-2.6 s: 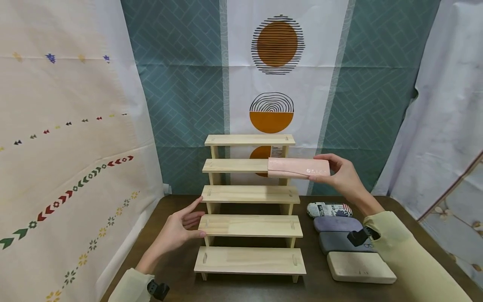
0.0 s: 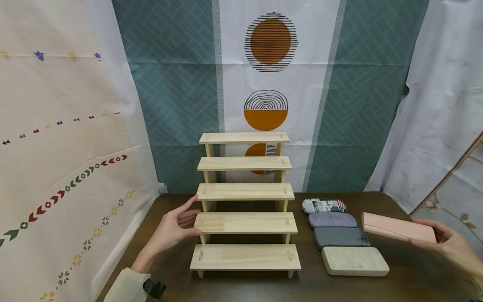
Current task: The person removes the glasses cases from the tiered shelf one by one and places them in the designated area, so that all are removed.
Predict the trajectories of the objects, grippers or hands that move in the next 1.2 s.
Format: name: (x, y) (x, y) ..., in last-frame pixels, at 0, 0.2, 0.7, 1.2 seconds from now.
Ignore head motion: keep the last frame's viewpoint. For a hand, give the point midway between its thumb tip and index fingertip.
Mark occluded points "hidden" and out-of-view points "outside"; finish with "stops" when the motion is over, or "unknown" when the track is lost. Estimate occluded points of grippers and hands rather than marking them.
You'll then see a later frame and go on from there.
pink glasses case: (398, 229) (404, 233) (405, 239) (403, 241)
right hand: (410, 229) (415, 232) (415, 238) (413, 241)

